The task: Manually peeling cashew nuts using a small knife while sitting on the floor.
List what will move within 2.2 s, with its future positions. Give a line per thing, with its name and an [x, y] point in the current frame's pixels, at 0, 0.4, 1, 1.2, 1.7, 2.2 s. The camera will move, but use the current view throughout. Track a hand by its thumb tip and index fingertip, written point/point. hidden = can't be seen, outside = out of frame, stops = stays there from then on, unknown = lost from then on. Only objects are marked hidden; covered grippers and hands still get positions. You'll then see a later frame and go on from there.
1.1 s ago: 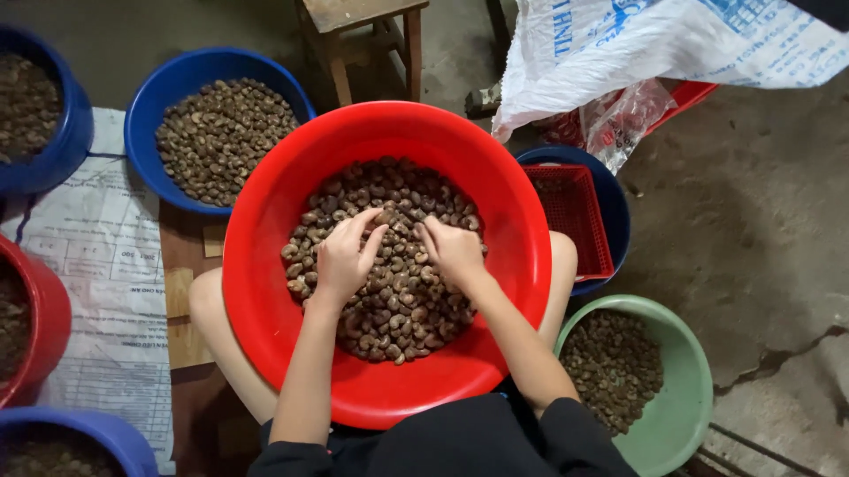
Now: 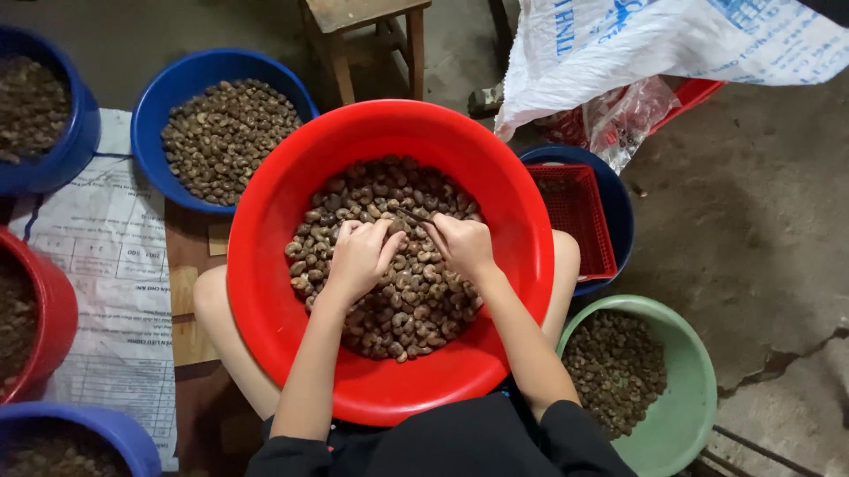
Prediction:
small dark knife: [419, 220] [436, 210] [581, 197] [544, 184] [517, 175] [454, 205]
left hand: [402, 235]/[391, 226] [412, 238]/[404, 227] [437, 255]/[433, 244] [461, 269]/[463, 252] [477, 242]/[475, 232] [423, 207]/[427, 193]
right hand: [424, 225]/[442, 234] [420, 228]/[426, 222] [558, 181]/[598, 185] [533, 175]/[548, 172] [510, 178]/[519, 177] [466, 213]/[467, 206]

